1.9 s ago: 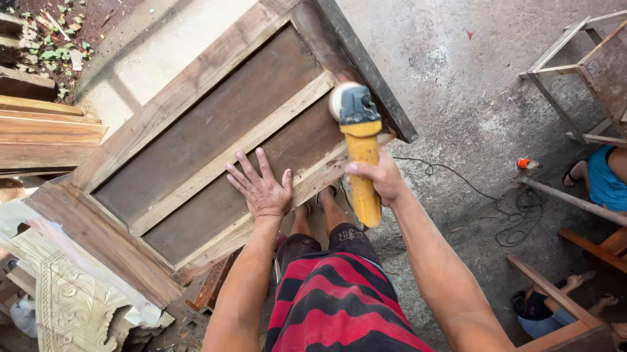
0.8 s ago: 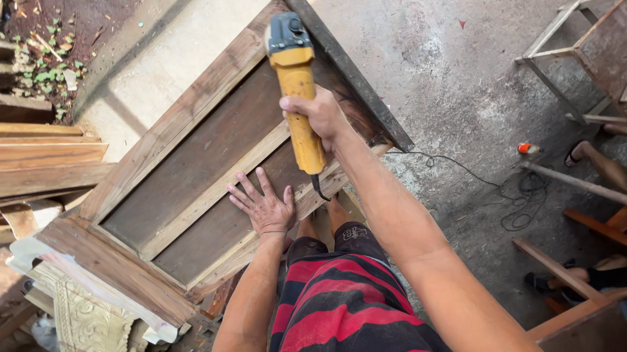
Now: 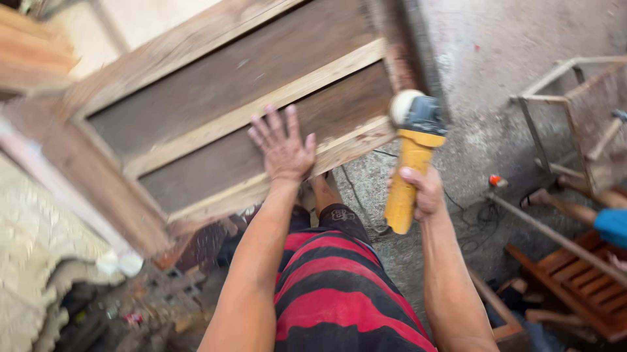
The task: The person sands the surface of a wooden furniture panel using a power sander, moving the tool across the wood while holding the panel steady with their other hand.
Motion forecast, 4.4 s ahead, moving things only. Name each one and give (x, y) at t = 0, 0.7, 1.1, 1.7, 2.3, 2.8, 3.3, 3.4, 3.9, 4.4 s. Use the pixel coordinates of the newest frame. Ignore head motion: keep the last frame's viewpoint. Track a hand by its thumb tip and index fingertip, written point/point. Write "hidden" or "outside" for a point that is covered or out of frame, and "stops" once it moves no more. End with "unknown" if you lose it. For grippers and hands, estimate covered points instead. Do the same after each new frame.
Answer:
yellow power sander: (414, 156) (281, 203) (206, 223) (266, 201) (261, 197) (235, 201) (293, 193) (307, 181) (245, 202) (189, 236)
left hand: (312, 136)/(289, 106) (284, 222)/(294, 216) (199, 237)/(231, 224) (256, 213)/(283, 208) (254, 208)/(282, 205) (227, 212)/(262, 202) (288, 191)/(315, 189) (304, 180)/(327, 187) (242, 210)/(268, 214) (180, 250)/(215, 236)
right hand: (405, 171)/(399, 163) (285, 233)/(284, 214) (216, 247)/(215, 227) (273, 222)/(272, 205) (266, 222)/(263, 203) (237, 230)/(238, 207) (282, 221)/(284, 200) (295, 209)/(299, 192) (248, 228)/(249, 211) (199, 259)/(198, 241)

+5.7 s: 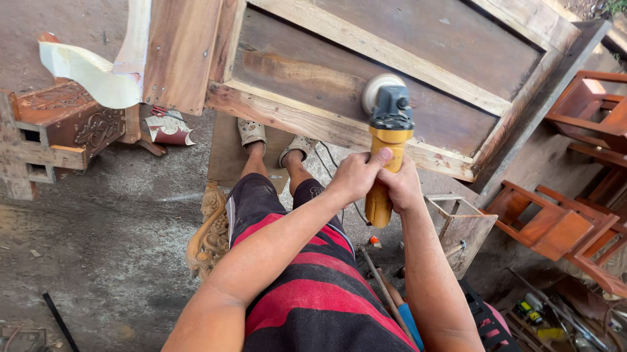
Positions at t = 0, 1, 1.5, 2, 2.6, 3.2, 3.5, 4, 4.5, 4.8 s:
yellow power sander: (387, 147) (383, 147) (394, 148) (329, 114) (415, 156) (299, 101) (335, 117) (418, 152) (298, 106) (356, 132)
left hand: (389, 150)/(380, 165) (386, 154)/(376, 168) (397, 152)/(374, 167) (328, 121)/(335, 140) (419, 157)/(396, 172) (299, 112)/(305, 135) (339, 125)/(342, 139) (423, 156)/(392, 171) (303, 120)/(311, 136) (357, 136)/(351, 154)
right hand: (378, 168)/(378, 153) (375, 172)/(371, 158) (384, 167)/(380, 150) (322, 146)/(320, 125) (404, 176)/(399, 161) (296, 137)/(295, 110) (331, 148)/(330, 124) (407, 171)/(402, 158) (300, 140)/(299, 121) (350, 158)/(348, 141)

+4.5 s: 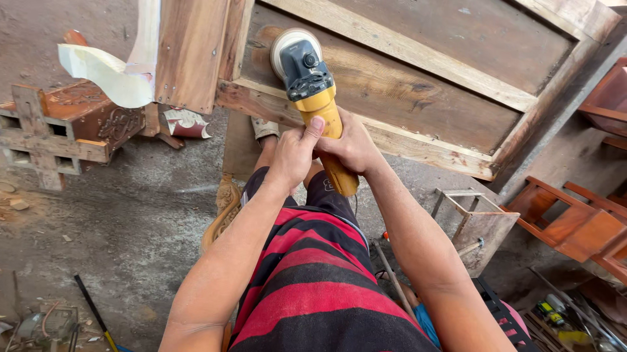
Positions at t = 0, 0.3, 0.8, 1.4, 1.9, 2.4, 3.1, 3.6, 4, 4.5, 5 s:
yellow power sander: (317, 108) (375, 133) (445, 165) (364, 132) (451, 155) (378, 136) (360, 136) (391, 146) (417, 156) (430, 157) (377, 130)
left hand: (322, 121)/(329, 138) (377, 138)/(370, 155) (451, 166)/(417, 180) (365, 138)/(362, 153) (455, 159)/(425, 172) (381, 145)/(364, 161) (362, 145)/(357, 157) (395, 155)/(386, 164) (423, 165)/(405, 174) (434, 163)/(406, 180) (379, 139)/(374, 152)
right hand: (319, 141)/(318, 123) (368, 159)/(366, 142) (433, 178)/(428, 165) (357, 158)/(356, 142) (440, 173)/(434, 162) (371, 160)/(367, 144) (354, 159)/(352, 146) (383, 168)/(380, 156) (409, 177)/(405, 166) (422, 173)/(417, 159) (373, 156)/(370, 137)

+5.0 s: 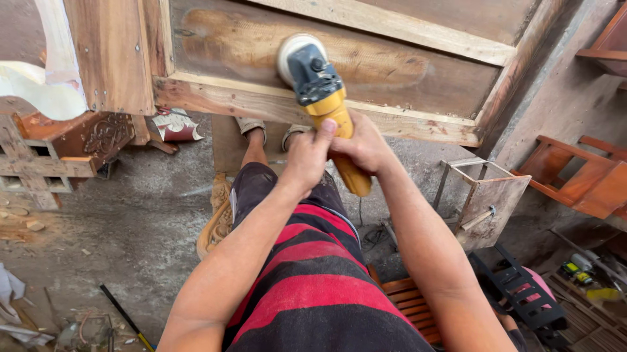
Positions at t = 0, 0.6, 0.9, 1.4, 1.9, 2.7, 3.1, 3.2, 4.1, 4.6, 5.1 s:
yellow power sander: (327, 110) (398, 124) (426, 131) (295, 99) (362, 118) (313, 110) (352, 112) (370, 126) (375, 118) (407, 138) (226, 111)
left hand: (328, 121)/(334, 135) (401, 130)/(395, 144) (432, 134)/(402, 152) (294, 109)/(310, 125) (364, 126)/(362, 148) (315, 121)/(317, 145) (353, 122)/(347, 147) (373, 124)/(358, 148) (377, 123)/(367, 146) (408, 142)/(381, 160) (222, 119)/(245, 132)
right hand: (324, 140)/(322, 119) (391, 149)/(388, 135) (419, 145)/(412, 136) (296, 131)/(294, 108) (357, 146)/(355, 127) (313, 140)/(310, 122) (346, 141)/(343, 127) (362, 147)/(357, 133) (369, 142)/(368, 130) (397, 155)/(392, 145) (229, 141)/(229, 119)

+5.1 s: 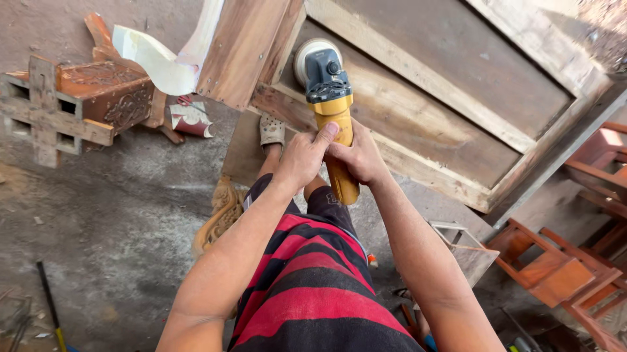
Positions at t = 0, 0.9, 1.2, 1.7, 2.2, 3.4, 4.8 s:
yellow power sander: (332, 116) (421, 150) (451, 171) (389, 143) (344, 124) (418, 165) (436, 173)
left hand: (334, 123)/(333, 139) (427, 158)/(406, 174) (458, 177)/(425, 193) (387, 154)/(375, 163) (339, 135)/(344, 148) (418, 171)/(400, 183) (441, 178)/(415, 188)
right hand: (329, 143)/(329, 124) (413, 172)/(410, 159) (442, 190)/(438, 177) (380, 170)/(378, 152) (336, 153)/(338, 137) (407, 182)/(403, 168) (428, 184)/(423, 173)

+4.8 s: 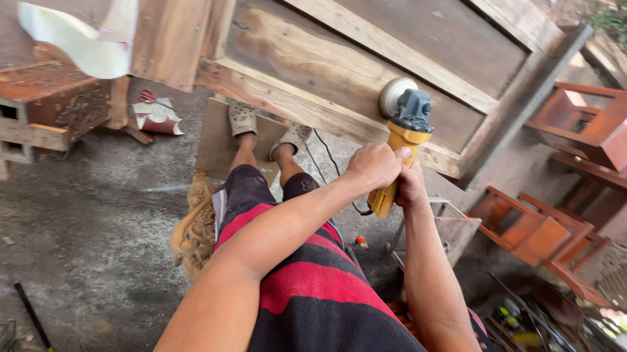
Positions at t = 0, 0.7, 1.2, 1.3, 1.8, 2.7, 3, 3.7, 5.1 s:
yellow power sander: (403, 145) (332, 102) (407, 135) (419, 142) (381, 123) (395, 124) (432, 142) (326, 87) (396, 104)
left hand: (407, 149)/(384, 163) (331, 107)/(320, 127) (409, 140)/(385, 155) (423, 144)/(396, 160) (382, 133)/(363, 141) (394, 133)/(368, 149) (430, 143)/(396, 159) outside outside
right hand: (396, 157)/(390, 147) (323, 127)/(321, 110) (398, 156)/(394, 145) (407, 160)/(402, 152) (369, 144)/(366, 131) (385, 150)/(382, 137) (418, 160)/(412, 149) (315, 113)/(316, 104) (383, 119)/(377, 116)

